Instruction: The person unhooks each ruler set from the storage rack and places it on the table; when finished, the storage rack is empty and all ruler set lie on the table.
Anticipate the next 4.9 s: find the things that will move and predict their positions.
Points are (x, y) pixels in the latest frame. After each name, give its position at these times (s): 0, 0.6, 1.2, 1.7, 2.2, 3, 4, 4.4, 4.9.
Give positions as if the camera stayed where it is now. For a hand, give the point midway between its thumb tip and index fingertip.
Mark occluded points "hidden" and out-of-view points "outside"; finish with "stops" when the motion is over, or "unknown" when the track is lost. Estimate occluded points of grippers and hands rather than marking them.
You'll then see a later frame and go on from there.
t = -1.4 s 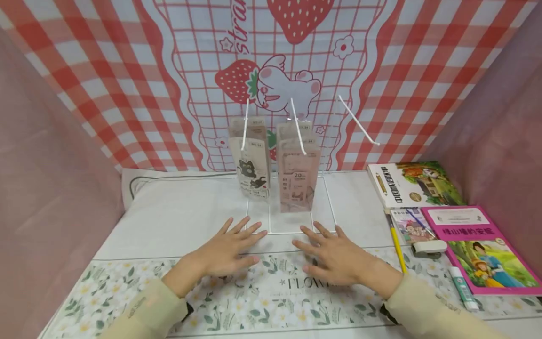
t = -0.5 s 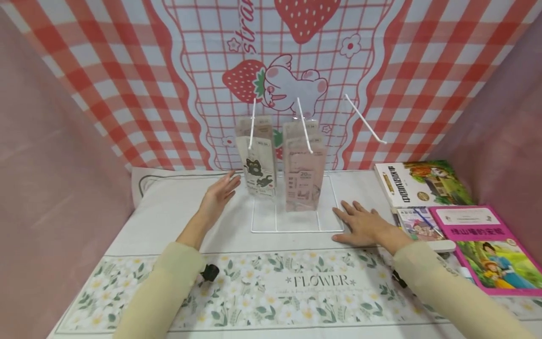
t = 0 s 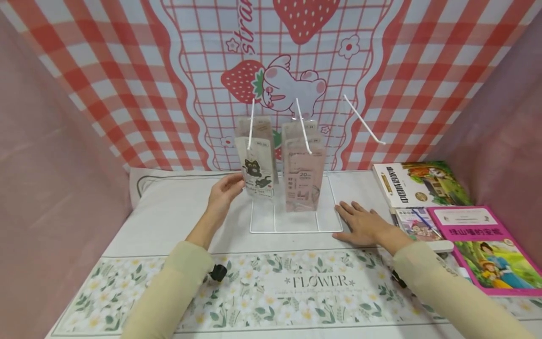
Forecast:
white cat ruler set: (257, 167) (258, 166) (257, 168) (253, 177) (253, 185) (243, 213) (171, 207) (167, 206) (160, 204)
left hand: (243, 179) (250, 177) (250, 175) (246, 182) (245, 191) (234, 216) (164, 202) (154, 205) (144, 200)

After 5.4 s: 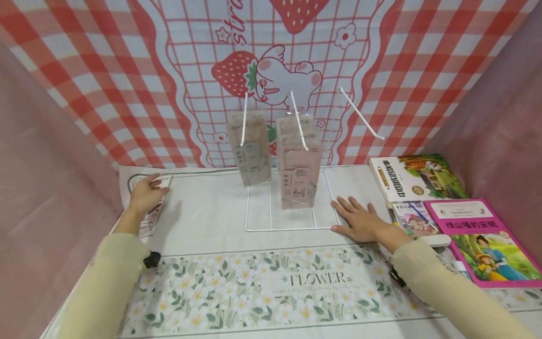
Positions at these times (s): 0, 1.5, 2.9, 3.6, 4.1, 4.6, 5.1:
pink ruler set: (252, 153) (247, 161) (216, 190) (193, 199) (189, 203) (194, 194) (194, 194)
left hand: (165, 179) (238, 166) (204, 195) (183, 193) (177, 194) (179, 187) (235, 154)

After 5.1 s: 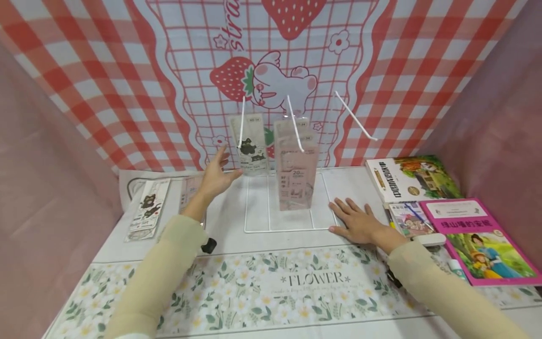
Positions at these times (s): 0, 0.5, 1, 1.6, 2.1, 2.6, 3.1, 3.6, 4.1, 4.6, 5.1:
white cat ruler set: (250, 145) (251, 145) (249, 151) (247, 171) (246, 190) (237, 193) (220, 198) (226, 199) (228, 199) (230, 191) (230, 191)
left hand: (233, 157) (242, 152) (241, 160) (235, 180) (230, 198) (225, 202) (207, 200) (213, 197) (211, 194) (215, 188) (276, 166)

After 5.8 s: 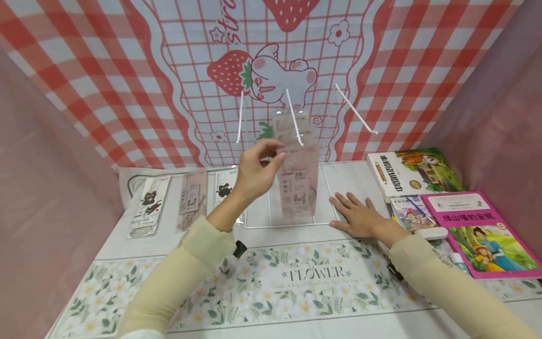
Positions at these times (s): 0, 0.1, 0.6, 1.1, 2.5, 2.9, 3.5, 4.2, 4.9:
pink ruler set: (298, 182) (299, 184) (302, 191) (230, 237) (137, 278) (154, 278) stops
white cat ruler set: (299, 135) (299, 135) (299, 135) (299, 135) (299, 135) (299, 135) (299, 135) (297, 159) (302, 186)
left hand: (285, 152) (285, 154) (285, 160) (221, 189) (133, 234) (137, 218) (252, 172) (280, 134) (279, 155)

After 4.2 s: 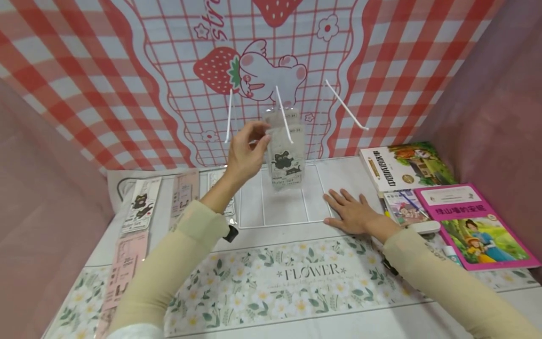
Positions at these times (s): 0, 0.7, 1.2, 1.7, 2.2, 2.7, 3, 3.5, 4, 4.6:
white cat ruler set: (286, 158) (289, 187) (289, 195) (239, 230) (187, 265) (175, 274) (175, 274) (179, 284) stops
white cat ruler set: (284, 118) (284, 118) (284, 118) (284, 118) (284, 118) (284, 118) (284, 118) (284, 118) (284, 118) (282, 141)
left hand: (270, 132) (270, 154) (269, 157) (226, 181) (181, 217) (169, 231) (169, 232) (173, 207) (245, 156) (270, 113)

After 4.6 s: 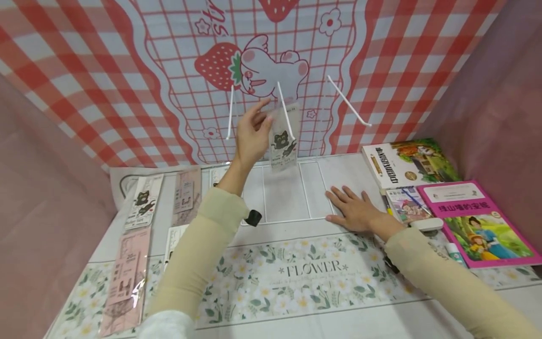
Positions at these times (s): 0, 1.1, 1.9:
white cat ruler set: (284, 137) (292, 184) (240, 236)
left hand: (271, 110) (276, 146) (227, 188)

